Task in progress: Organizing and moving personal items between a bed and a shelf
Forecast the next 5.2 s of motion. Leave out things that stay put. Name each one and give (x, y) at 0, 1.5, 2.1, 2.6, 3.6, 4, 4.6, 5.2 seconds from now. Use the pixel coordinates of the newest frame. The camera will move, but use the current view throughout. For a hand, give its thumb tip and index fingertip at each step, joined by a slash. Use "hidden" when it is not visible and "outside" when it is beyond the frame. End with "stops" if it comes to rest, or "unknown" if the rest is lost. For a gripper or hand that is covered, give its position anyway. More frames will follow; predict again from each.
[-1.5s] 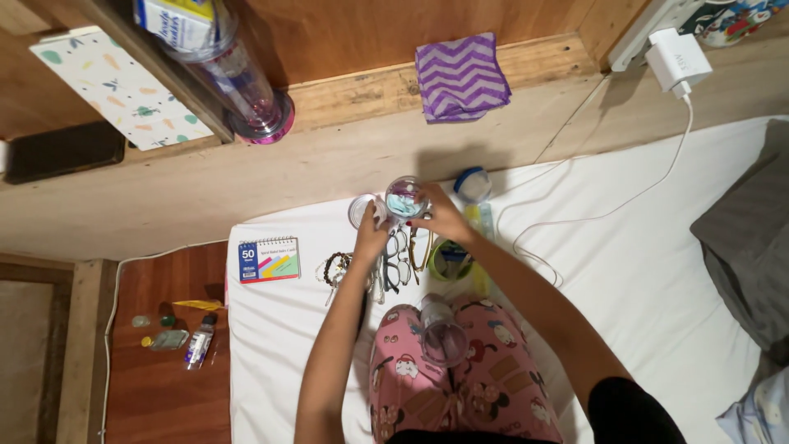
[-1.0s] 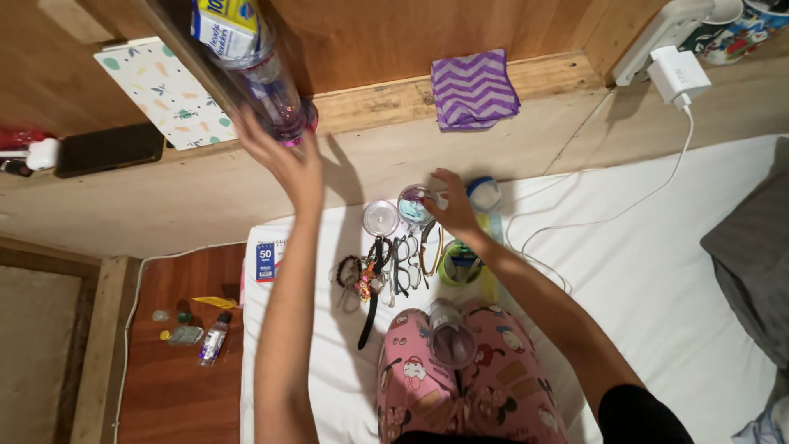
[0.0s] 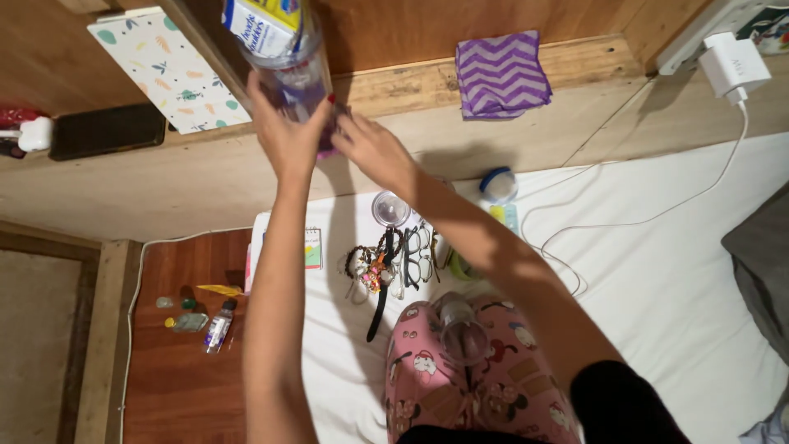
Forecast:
purple chevron cloth: (502, 75) (502, 75) (502, 75) (502, 59) (450, 72) (338, 90) (396, 66) (466, 72)
clear tumbler holding a yellow and blue packet: (293, 76) (322, 298) stops
round shiny tumbler lid: (324, 143) (356, 283) stops
left hand: (327, 99)/(252, 72) (445, 263)/(435, 238) (446, 214)/(423, 183) (313, 74)/(294, 20) outside outside outside outside
right hand: (348, 148)/(336, 139) (468, 242)/(462, 227) (509, 169)/(515, 136) (475, 88)/(486, 58) (427, 71)/(424, 66) (324, 108)/(322, 88) (432, 33)/(431, 23) (418, 122)/(430, 68)

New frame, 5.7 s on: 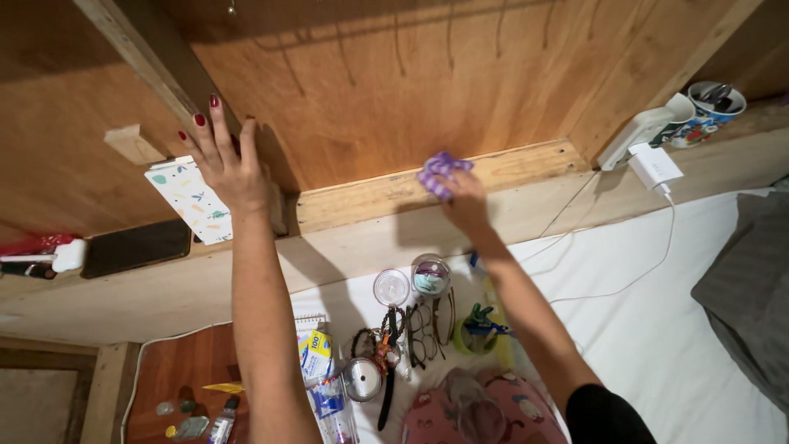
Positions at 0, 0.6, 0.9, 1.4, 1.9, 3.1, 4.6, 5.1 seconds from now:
purple chevron cloth: (443, 174) (355, 204) (530, 154) (357, 207) (486, 173) (300, 52) (376, 113) (432, 212)
left hand: (252, 123)/(251, 119) (254, 124)/(251, 121) (256, 122)/(250, 120) (256, 120)/(251, 121) (253, 117)/(251, 129) (240, 127)/(238, 117) (255, 145)/(241, 127) (242, 149)/(241, 118)
right hand: (435, 193)/(433, 175) (368, 209)/(352, 206) (527, 172)/(526, 163) (360, 210)/(358, 208) (497, 183)/(489, 179) (310, 104)/(304, 78) (416, 162)/(411, 146) (466, 173)/(459, 160)

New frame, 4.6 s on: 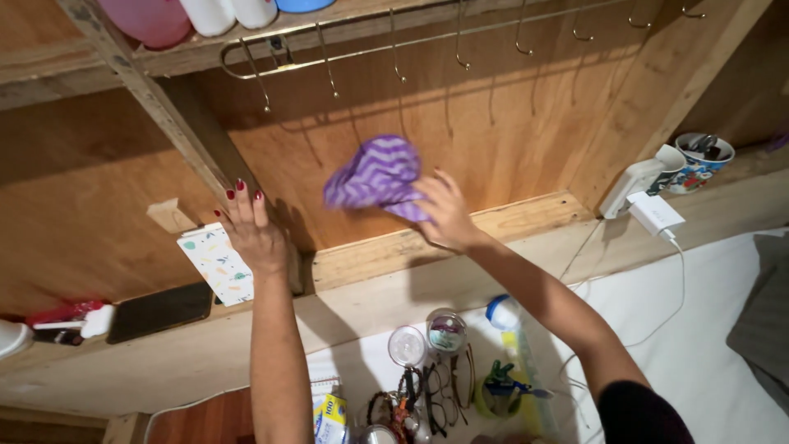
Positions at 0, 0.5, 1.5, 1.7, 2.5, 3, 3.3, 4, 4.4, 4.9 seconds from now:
purple chevron cloth: (377, 176) (429, 262) (486, 409) outside outside outside outside outside outside outside
left hand: (269, 209)/(258, 194) (258, 213)/(259, 186) (506, 431)/(478, 399) outside/(472, 430) outside outside outside outside outside outside
right hand: (416, 218)/(411, 203) (463, 226)/(455, 214) (518, 400)/(517, 401) outside outside/(529, 423) outside (580, 429)/(582, 440) outside outside outside/(509, 429)

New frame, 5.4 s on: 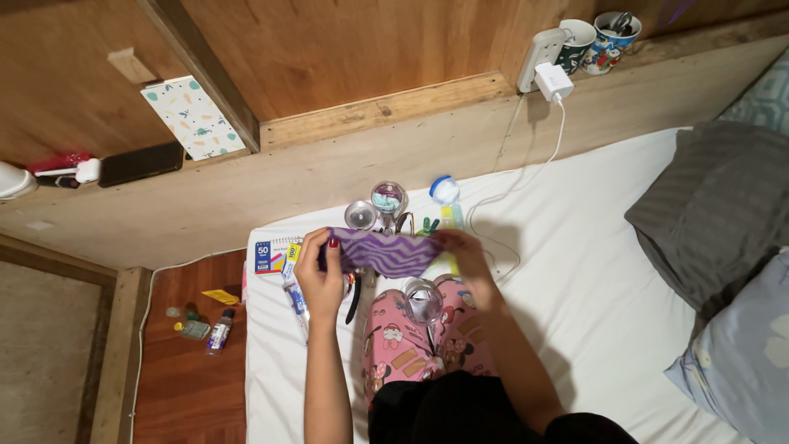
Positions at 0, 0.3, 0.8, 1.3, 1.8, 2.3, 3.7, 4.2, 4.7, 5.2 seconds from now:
purple chevron cloth: (387, 253) (397, 254) (400, 233) (417, 258) (421, 278) (486, 97) (439, 95) (293, 130) (387, 201) (479, 264)
left hand: (329, 239)/(336, 235) (324, 243)/(329, 236) (373, 265)/(341, 224) (421, 277)/(407, 244) (408, 266)/(415, 259) (379, 247)/(384, 230) (313, 171)/(297, 139) (310, 186)/(280, 156) (325, 222)/(328, 220) (426, 281)/(428, 267)
right hand: (442, 244)/(435, 232) (474, 224)/(475, 215) (446, 240)/(458, 198) (431, 266)/(423, 237) (408, 293)/(400, 249) (486, 98)/(487, 82) (438, 106)/(429, 97) (299, 147)/(283, 140) (393, 213)/(389, 202) (478, 274)/(480, 259)

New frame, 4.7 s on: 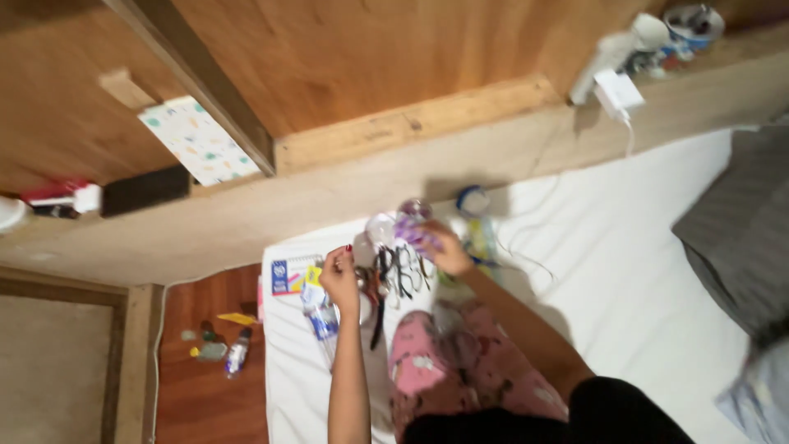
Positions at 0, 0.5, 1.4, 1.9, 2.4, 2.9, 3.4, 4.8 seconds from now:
purple chevron cloth: (413, 233) (510, 294) (517, 273) stops
tall clear plastic tumbler: (454, 335) (460, 340) (447, 307) (453, 322) (448, 319) (447, 314) (404, 323) (372, 371)
brown-framed glasses: (432, 256) (432, 256) (432, 256) (432, 256) (432, 256) (432, 256) (432, 256) (424, 285)
left hand: (344, 254)/(347, 252) (457, 322)/(459, 304) (433, 303)/(434, 292) (437, 321)/(442, 306) (421, 318)/(423, 307) (472, 338)/(445, 297) (420, 339)/(384, 311) (401, 282)/(411, 281)
right hand: (419, 242)/(413, 230) (510, 304)/(512, 286) (473, 318)/(470, 287) (455, 352)/(456, 300) (457, 336)/(463, 297) (441, 333)/(451, 291) (469, 323)/(465, 294) (444, 310)/(440, 296)

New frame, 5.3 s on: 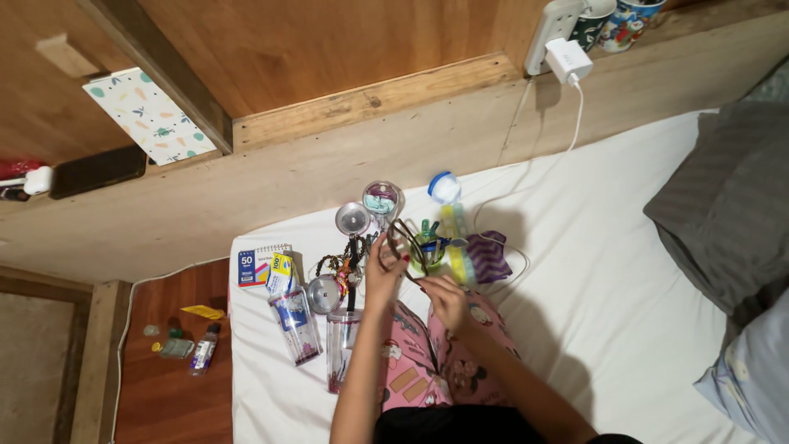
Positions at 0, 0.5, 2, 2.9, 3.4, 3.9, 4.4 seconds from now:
brown-framed glasses: (406, 250) (421, 238) outside outside outside hidden hidden
left hand: (409, 263)/(385, 236) (419, 254)/(395, 221) outside outside (445, 70)/(448, 36) (354, 217)/(353, 200) (372, 283)/(354, 274)
right hand: (426, 288)/(416, 282) (433, 265)/(434, 249) outside outside (473, 49)/(516, 2) (382, 214)/(383, 194) (392, 277)/(388, 265)

